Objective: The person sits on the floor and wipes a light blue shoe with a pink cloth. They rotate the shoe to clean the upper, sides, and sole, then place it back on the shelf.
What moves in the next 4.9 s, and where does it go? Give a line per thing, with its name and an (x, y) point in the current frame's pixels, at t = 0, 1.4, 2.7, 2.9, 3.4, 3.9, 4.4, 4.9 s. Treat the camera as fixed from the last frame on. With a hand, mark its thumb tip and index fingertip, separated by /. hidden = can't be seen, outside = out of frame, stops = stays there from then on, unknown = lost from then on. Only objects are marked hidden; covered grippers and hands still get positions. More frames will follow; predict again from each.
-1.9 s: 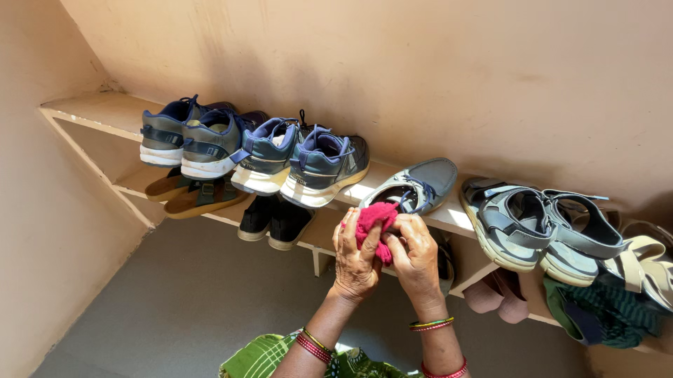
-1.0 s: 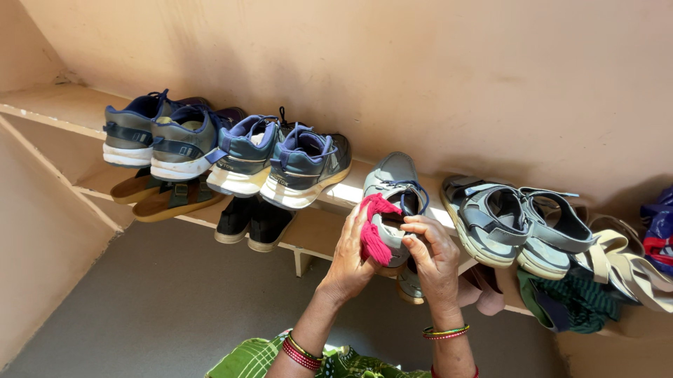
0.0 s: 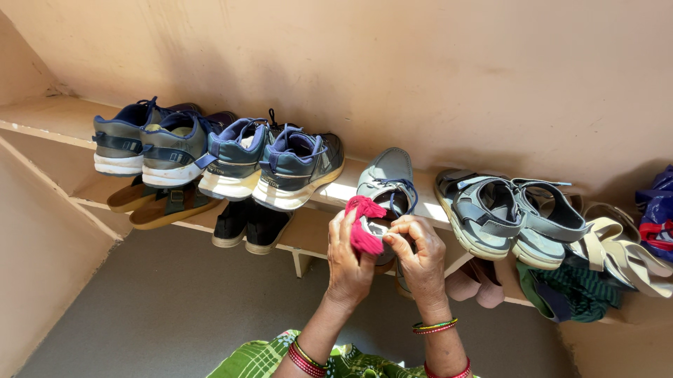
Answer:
pink cloth: (364, 225) (367, 231) (371, 232) (353, 225) (374, 233) (349, 231) (393, 242) (379, 236)
left hand: (378, 242)/(354, 207) (364, 262)/(372, 218) (376, 256)/(376, 237) (349, 239)/(350, 223) (387, 271)/(389, 255) (347, 250)/(351, 233) (384, 254)/(375, 243) (381, 247)/(347, 214)
right hand: (386, 234)/(394, 233) (390, 229)/(398, 229) (393, 226)/(403, 225) (392, 227)/(402, 225) (396, 226)/(401, 222) (391, 226)/(401, 225) (397, 228)/(401, 222) (376, 252)/(386, 218)

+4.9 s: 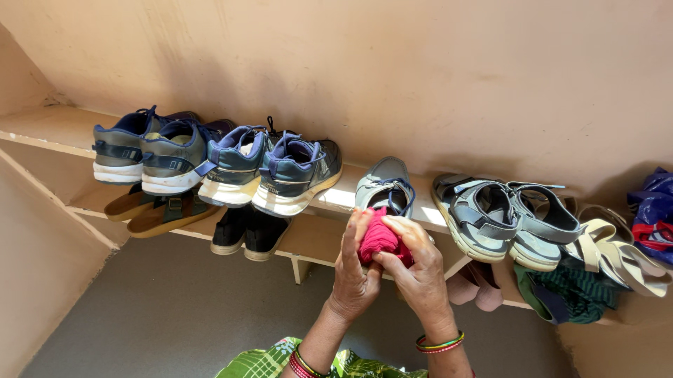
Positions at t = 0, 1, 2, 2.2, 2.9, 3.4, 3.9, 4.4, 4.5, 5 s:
light blue lace-up shoe: (385, 195) (384, 196) (390, 198) (397, 203) stops
pink cloth: (381, 238) (397, 223) (413, 217) (418, 225) (434, 282) (433, 284) (442, 281) (437, 279) (425, 279) (423, 280)
left hand: (382, 250)/(349, 217) (394, 255)/(357, 207) (394, 270)/(365, 215) (395, 286)/(379, 236) unknown
right hand: (377, 255)/(387, 221) (401, 237)/(404, 224) (419, 229)/(421, 216) (424, 240)/(423, 229) (445, 287)/(441, 276) (446, 285)/(442, 273) (452, 279)/(452, 273) (447, 278)/(447, 270) (433, 277)/(434, 269) (435, 281)/(432, 269)

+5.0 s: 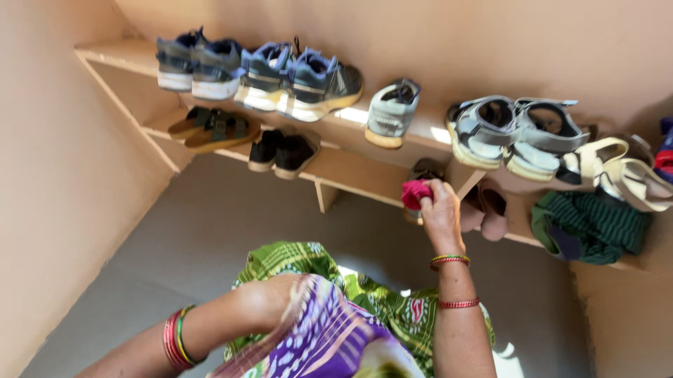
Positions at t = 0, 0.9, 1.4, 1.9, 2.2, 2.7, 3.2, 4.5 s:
light blue lace-up shoe: (392, 112) (387, 117) (385, 108) (382, 121) (378, 124) (372, 125) (369, 121) (364, 122)
pink cloth: (415, 193) (403, 165) (396, 172) (380, 186) (379, 187) (392, 120) (383, 112) (386, 86)
left hand: (302, 305)/(320, 266) (388, 162)/(364, 126) (391, 168)/(349, 134) (373, 173)/(348, 143) (371, 176)/(343, 151) (355, 173)/(347, 162) (352, 169)/(345, 157) (345, 163)/(342, 152)
right hand: (426, 194)/(424, 184) (407, 172)/(411, 141) (394, 178)/(398, 159) (383, 189)/(383, 176) (384, 190)/(380, 180) (383, 147)/(390, 124) (375, 128)/(372, 109) (391, 107)/(387, 80)

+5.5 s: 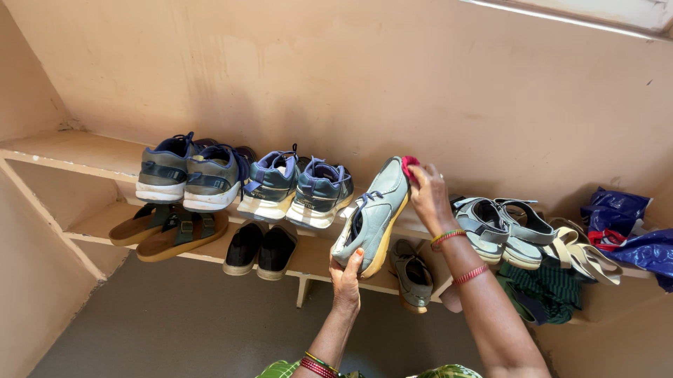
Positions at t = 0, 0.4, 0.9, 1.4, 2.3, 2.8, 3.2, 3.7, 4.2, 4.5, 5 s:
pink cloth: (410, 168) (409, 178) (383, 208) (390, 203) (398, 202) (390, 201) (386, 201) (390, 206) (379, 200) (376, 196) (368, 211)
left hand: (359, 251)/(350, 237) (361, 252)/(351, 238) (362, 249)/(352, 235) (366, 250)/(353, 233) (356, 248)/(347, 235) (357, 247)/(349, 234) (358, 248)/(350, 236) (350, 245)/(344, 235) (348, 244)/(346, 234) (352, 246)/(346, 233) (334, 245)/(347, 233)
right hand: (411, 179)/(409, 167) (410, 192)/(409, 177) (391, 227)/(380, 209) (395, 223)/(383, 204) (399, 223)/(390, 207) (387, 221)/(378, 208) (376, 224)/(367, 208) (397, 220)/(391, 201) (377, 217)/(373, 201) (368, 214)/(360, 196) (369, 230)/(359, 216)

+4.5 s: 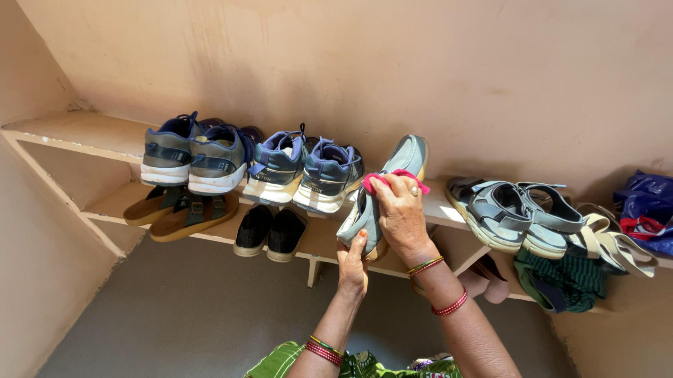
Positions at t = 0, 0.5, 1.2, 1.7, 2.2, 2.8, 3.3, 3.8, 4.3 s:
light blue lace-up shoe: (381, 195) (380, 193) (395, 192) (404, 201) (408, 209) (406, 210) (407, 200) (412, 207) (408, 208)
pink cloth: (389, 182) (379, 198) (387, 228) (400, 227) (411, 240) (420, 234) (422, 242) (414, 197) (404, 194)
left hand: (362, 233)/(356, 219) (343, 232)/(357, 219) (348, 228)/(354, 215) (372, 233)/(364, 215) (351, 231)/(386, 224) (355, 233)/(376, 225) (384, 243)/(382, 212) (394, 253)/(390, 218) (384, 238)/(385, 218)
right hand: (380, 201)/(371, 181) (379, 219)/(370, 203) (380, 251)/(369, 244) (402, 241)/(395, 236) (415, 252)/(411, 246) (418, 247)/(422, 230) (410, 257)/(404, 246) (415, 210)/(413, 198) (411, 208)/(404, 194)

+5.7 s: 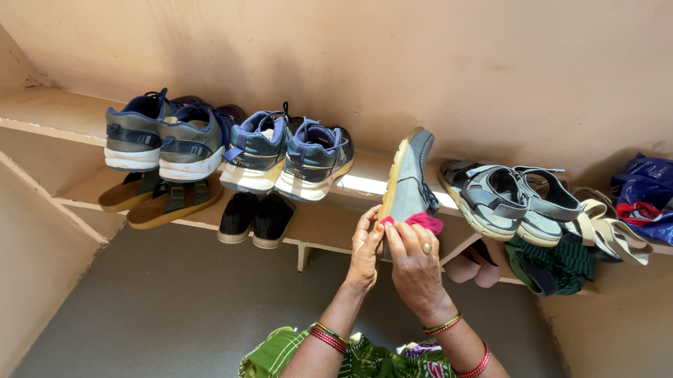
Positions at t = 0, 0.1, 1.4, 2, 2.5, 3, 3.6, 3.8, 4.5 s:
light blue lace-up shoe: (407, 189) (410, 191) (384, 182) (382, 179) (384, 178) (382, 184) (396, 187) (403, 184) (402, 205)
pink cloth: (417, 223) (421, 229) (392, 238) (389, 234) (386, 234) (412, 226) (433, 224) (408, 197) (407, 203)
left hand: (381, 224)/(381, 207) (386, 227)/(384, 208) (348, 217)/(377, 210) (346, 218)/(377, 214) (348, 218)/(379, 213) (348, 219)/(374, 214) (369, 222)/(375, 205) (377, 228)/(380, 206) (368, 233)/(375, 216)
right hand: (396, 246)/(389, 223) (400, 252)/(392, 231) (392, 257)/(381, 245) (382, 259)/(373, 245) (380, 255)/(371, 242) (419, 233)/(418, 224) (443, 232)/(438, 219) (399, 224)/(399, 202) (408, 214)/(405, 194)

